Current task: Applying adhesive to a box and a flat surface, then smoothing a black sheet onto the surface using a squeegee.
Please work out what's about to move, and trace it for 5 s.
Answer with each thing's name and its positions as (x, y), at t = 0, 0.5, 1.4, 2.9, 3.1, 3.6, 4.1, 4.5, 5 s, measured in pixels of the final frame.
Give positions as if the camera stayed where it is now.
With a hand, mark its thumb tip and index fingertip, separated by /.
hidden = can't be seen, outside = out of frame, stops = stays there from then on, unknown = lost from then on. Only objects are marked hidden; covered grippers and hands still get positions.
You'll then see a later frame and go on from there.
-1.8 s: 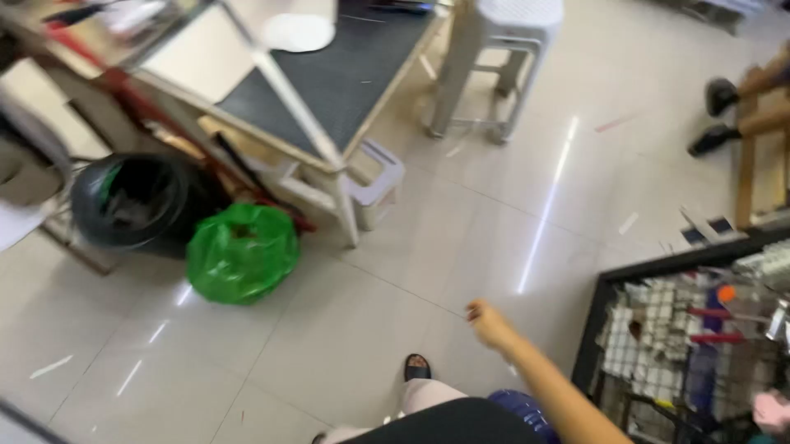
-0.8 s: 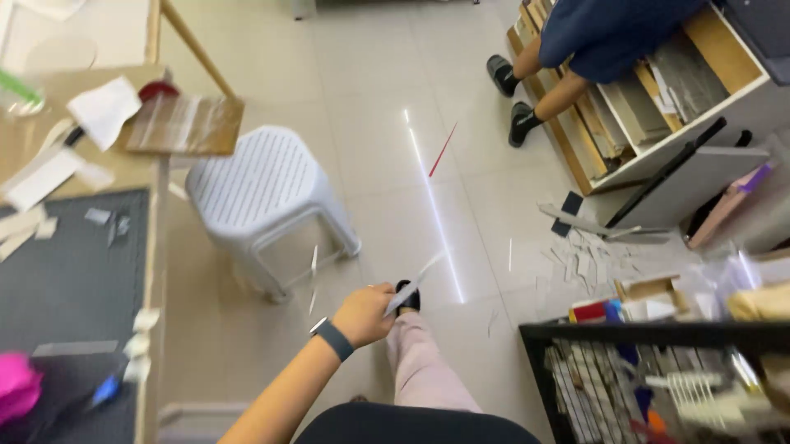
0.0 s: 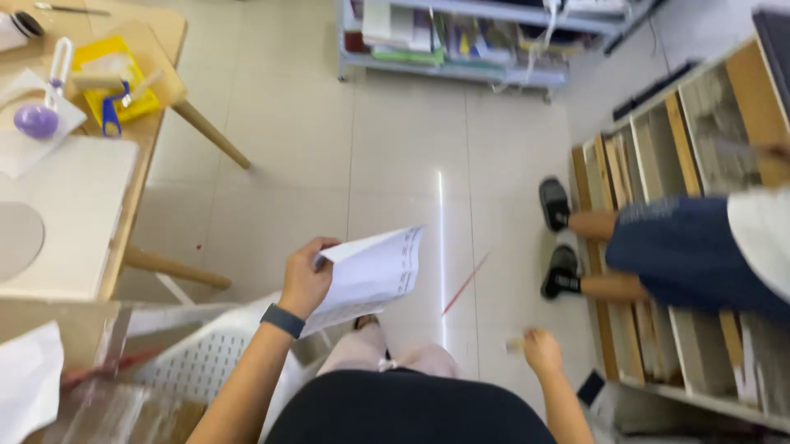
white printed paper sheet: (367, 275) outside outside outside stops
wooden-handled flat brush: (516, 345) (462, 128) hidden outside outside outside outside outside outside
left hand: (324, 264)/(338, 245) outside outside outside outside outside outside outside outside
right hand: (524, 342)/(525, 337) (471, 131)/(474, 131) outside outside outside outside outside outside outside

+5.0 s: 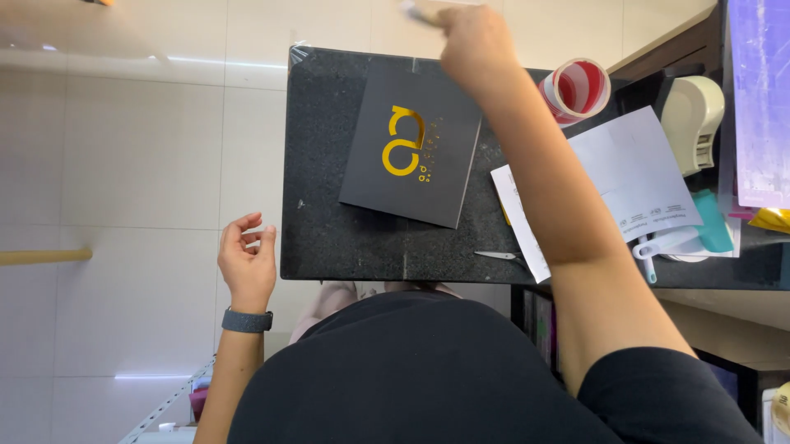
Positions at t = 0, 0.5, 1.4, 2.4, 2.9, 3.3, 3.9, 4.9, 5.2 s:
wooden-handled flat brush: (430, 16) (382, 155) (482, 152) (492, 175) (534, 117) (515, 159) (524, 214) (428, 267) (571, 214)
black box with gold logo: (411, 146) (411, 146) (411, 146) (408, 145) (419, 147) (430, 135) (441, 149) (433, 147) (434, 145)
left hand: (269, 228)/(260, 218) (257, 230)/(252, 223) (321, 209)/(319, 203) (344, 226)/(335, 181) (372, 197)/(365, 155) (400, 188)/(391, 143) (409, 200)/(428, 177) stops
right hand: (454, 61)/(425, 33) (418, 174)/(403, 175) (514, 134)/(494, 133) (490, 198)/(481, 214) (533, 142)/(516, 158) (539, 188)/(527, 190) (534, 239)/(515, 226) (455, 275)/(444, 262) (562, 236)/(562, 224)

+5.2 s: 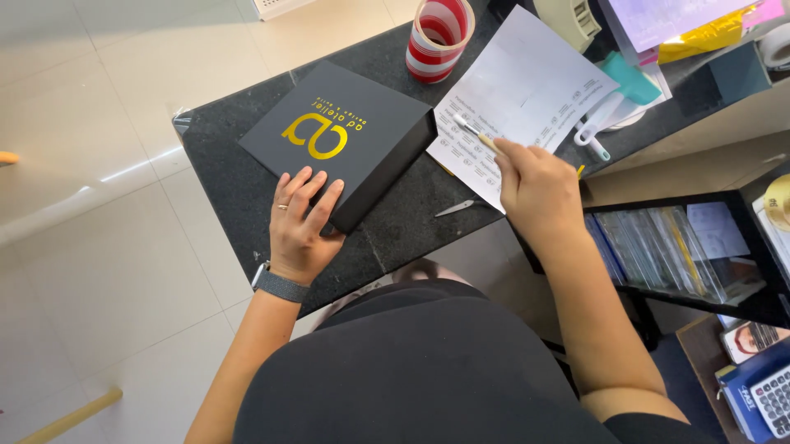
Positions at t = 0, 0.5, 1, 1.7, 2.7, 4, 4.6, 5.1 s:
wooden-handled flat brush: (488, 142) (466, 143) (437, 112) (399, 80) (381, 106) (493, 155) (434, 241) (490, 217)
black box with gold logo: (339, 143) (339, 138) (343, 143) (321, 147) (335, 152) (383, 197) (375, 195) (342, 162)
left hand: (336, 207)/(342, 181) (341, 199)/(349, 175) (331, 220)/(283, 171) (337, 204)/(288, 176) (320, 218)/(283, 195) (327, 237)/(333, 209) (323, 239)/(333, 207) (309, 225)/(274, 176)
right hand: (490, 166)/(485, 155) (474, 168)/(468, 156) (445, 129)/(436, 138) (422, 121)/(416, 116) (431, 147)/(386, 123) (541, 154)/(497, 162) (480, 242)/(458, 238) (536, 206)/(516, 189)

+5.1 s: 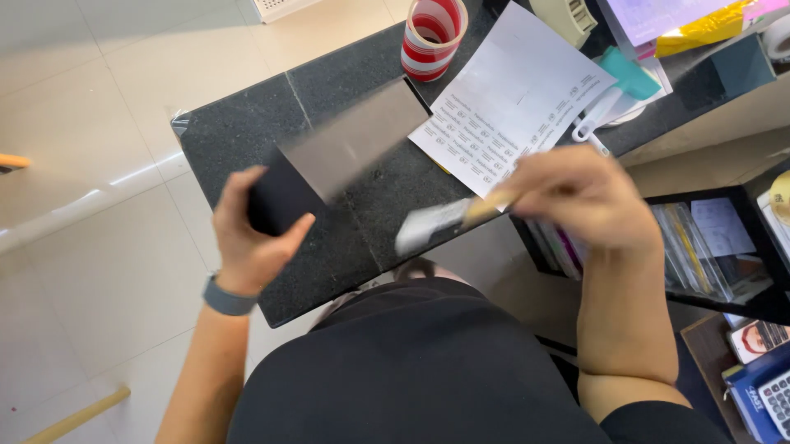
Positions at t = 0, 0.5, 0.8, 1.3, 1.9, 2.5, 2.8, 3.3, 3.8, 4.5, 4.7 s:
wooden-handled flat brush: (479, 210) (430, 145) (425, 141) (425, 148) (420, 152) (485, 115) (455, 121) (294, 194) (307, 181) (290, 201) (355, 119)
black box with gold logo: (336, 158) (317, 187) (322, 172) (330, 176) (321, 175) (322, 168) (309, 164) (332, 161) (335, 162) stops
left hand: (302, 220)/(266, 171) (296, 169)/(294, 147) (293, 152)/(283, 124) (340, 263)/(325, 276) (321, 275)/(314, 272) (255, 233)/(268, 215) (179, 124)/(189, 143) (217, 149)/(226, 138) (229, 151)/(242, 147) stops
right hand: (525, 199)/(505, 181) (407, 178)/(413, 146) (401, 171)/(411, 154) (407, 173)/(429, 169) (443, 168)/(427, 159) (496, 130)/(493, 116) (464, 141)/(462, 118) (307, 208)/(305, 198) (326, 182)/(315, 180) (321, 206)/(308, 207) (353, 133)/(351, 129)

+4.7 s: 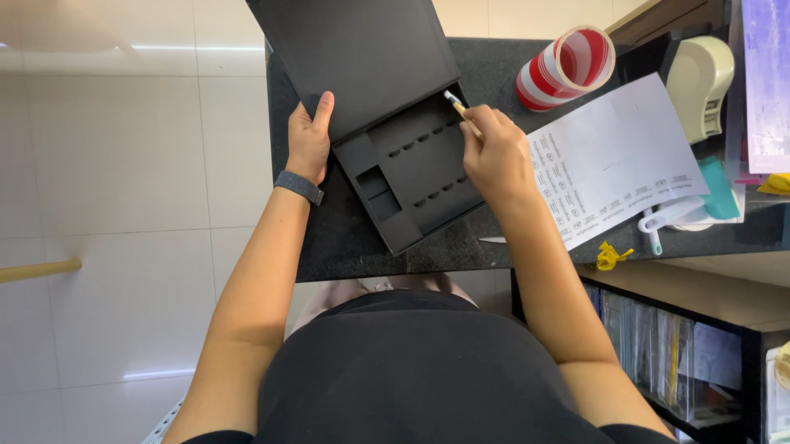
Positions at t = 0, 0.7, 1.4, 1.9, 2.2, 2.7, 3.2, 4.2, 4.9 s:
wooden-handled flat brush: (464, 113) (413, 128) (396, 150) (464, 112) (465, 112) (412, 147) (496, 187) (438, 210) (431, 201)
left hand: (326, 85)/(334, 88) (362, 106)/(342, 93) (363, 108)/(344, 90) (362, 109)/(343, 89) (362, 109)/(344, 90) (366, 111)/(346, 90) (356, 112)/(344, 89) (360, 111)/(344, 94) (361, 109)/(344, 91)
right hand: (456, 126)/(456, 122) (423, 132)/(420, 130) (408, 173)/(408, 165) (456, 142)/(455, 141) (454, 141)/(452, 140) (426, 165)/(425, 164) (495, 158)/(493, 166) (457, 204)/(447, 198) (449, 201)/(438, 203)

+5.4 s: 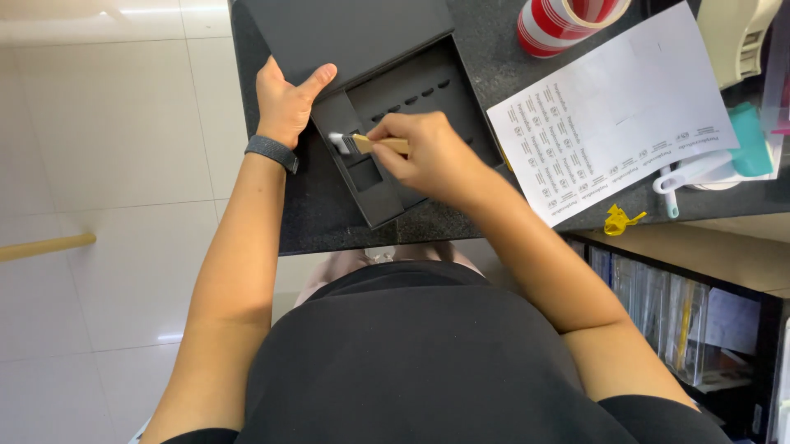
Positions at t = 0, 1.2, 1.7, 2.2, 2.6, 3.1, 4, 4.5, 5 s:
wooden-handled flat brush: (368, 144) (351, 179) (369, 162) (376, 160) (396, 184) (408, 158) (403, 191) (408, 180) (434, 147)
black box with gold logo: (395, 106) (393, 113) (395, 109) (392, 111) (391, 92) (379, 67) (396, 57) (414, 56) (413, 53)
left hand: (332, 65)/(313, 48) (330, 67)/(314, 54) (329, 67)/(312, 49) (332, 86)/(321, 84) (339, 68)/(324, 100) (356, 94)/(345, 85) (359, 73)/(347, 77) (357, 76)/(344, 59) (358, 77)/(343, 54)
right hand: (385, 158)/(375, 160) (357, 203)/(351, 201) (372, 192)/(364, 180) (383, 168)/(381, 166) (402, 193)/(392, 192) (402, 191)/(409, 200) (409, 213)/(410, 205) (419, 200)/(423, 201) (444, 168)/(452, 165)

